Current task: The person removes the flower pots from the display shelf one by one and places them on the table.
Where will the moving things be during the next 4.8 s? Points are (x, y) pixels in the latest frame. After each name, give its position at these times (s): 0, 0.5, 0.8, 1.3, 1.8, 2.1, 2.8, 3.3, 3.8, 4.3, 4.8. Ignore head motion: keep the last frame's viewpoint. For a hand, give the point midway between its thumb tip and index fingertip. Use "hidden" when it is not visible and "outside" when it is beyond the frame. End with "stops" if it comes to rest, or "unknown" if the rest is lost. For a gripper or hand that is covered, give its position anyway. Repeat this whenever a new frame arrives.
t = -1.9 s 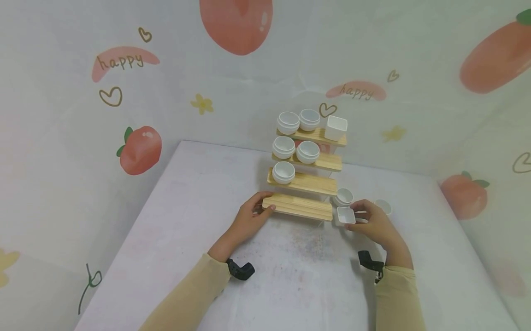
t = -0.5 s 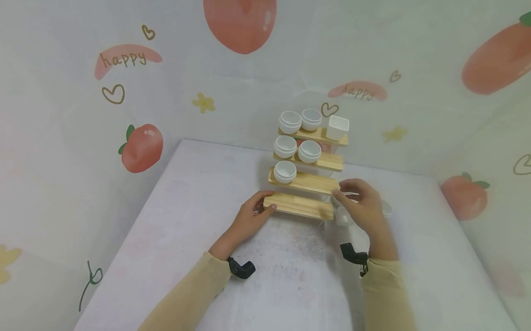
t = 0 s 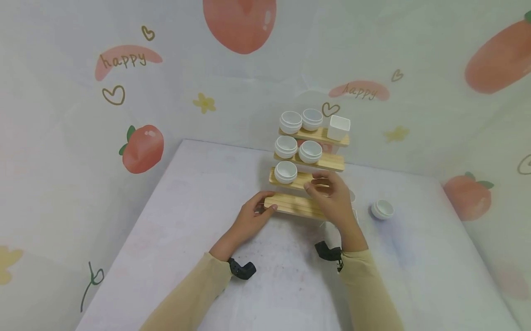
round white flower pot: (285, 172) (285, 172) (286, 172) (285, 172) (285, 172) (288, 174) (306, 182) (327, 192) (349, 193) (368, 200) (372, 207)
right hand: (308, 181) (290, 176) (288, 175) (284, 174) (285, 174) (288, 175) (307, 186) (329, 196) (352, 198) (369, 204) (374, 212)

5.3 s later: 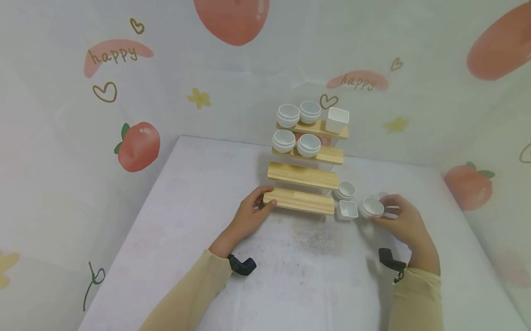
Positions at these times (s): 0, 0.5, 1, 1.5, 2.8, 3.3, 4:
round white flower pot: (371, 209) (369, 212) (368, 215) (370, 217) (371, 221) stops
right hand: (374, 211) (371, 215) (369, 218) (371, 221) (334, 168) (315, 148) (304, 144)

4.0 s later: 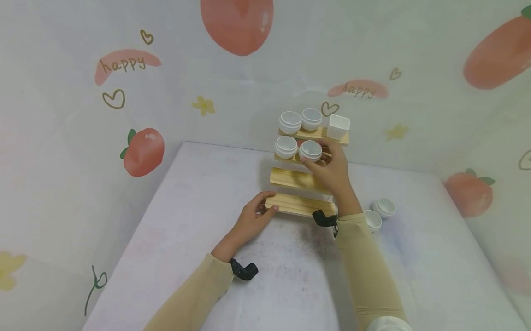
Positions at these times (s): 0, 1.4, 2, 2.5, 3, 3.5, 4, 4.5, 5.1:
round white flower pot: (310, 152) (318, 161) (328, 172) (343, 182) (348, 186) (364, 186) (376, 191) (392, 201) (398, 209)
right hand: (307, 149) (314, 158) (325, 171) (340, 181) (348, 185) (361, 186) (375, 189) (390, 199) (396, 207)

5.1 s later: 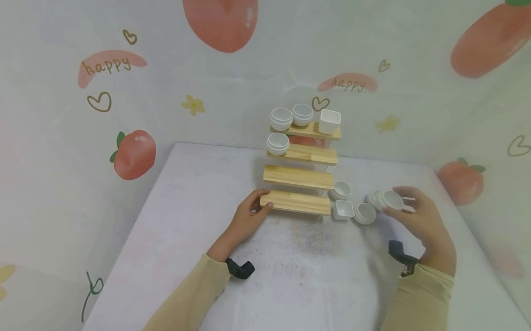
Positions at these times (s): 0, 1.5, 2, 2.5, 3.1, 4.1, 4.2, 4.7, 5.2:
round white flower pot: (391, 201) (387, 217) (387, 218) (386, 218) stops
right hand: (389, 199) (385, 217) (383, 218) (383, 216) (384, 193) (358, 137) (355, 134) (336, 121) (328, 119)

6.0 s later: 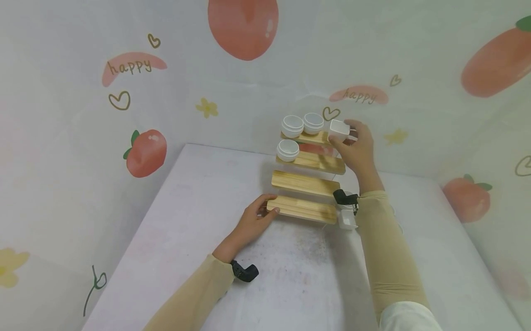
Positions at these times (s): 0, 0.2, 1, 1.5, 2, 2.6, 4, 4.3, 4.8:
square white flower pot: (339, 131) (339, 130) (353, 138) (360, 148) (364, 169) (364, 197) (357, 238) (354, 241) (352, 243)
right hand: (337, 129) (337, 129) (351, 137) (358, 148) (361, 169) (362, 200) (355, 238) (352, 242) (350, 244)

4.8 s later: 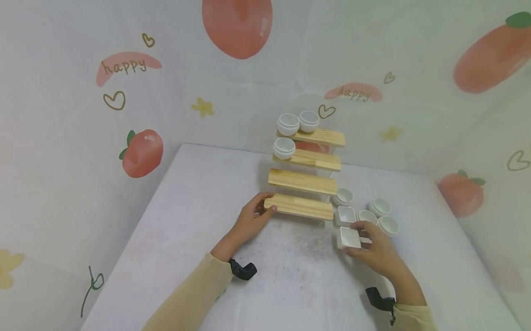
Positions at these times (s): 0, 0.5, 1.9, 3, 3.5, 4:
right hand: (347, 240) (345, 242) (318, 194) (320, 207) (322, 202) (318, 207)

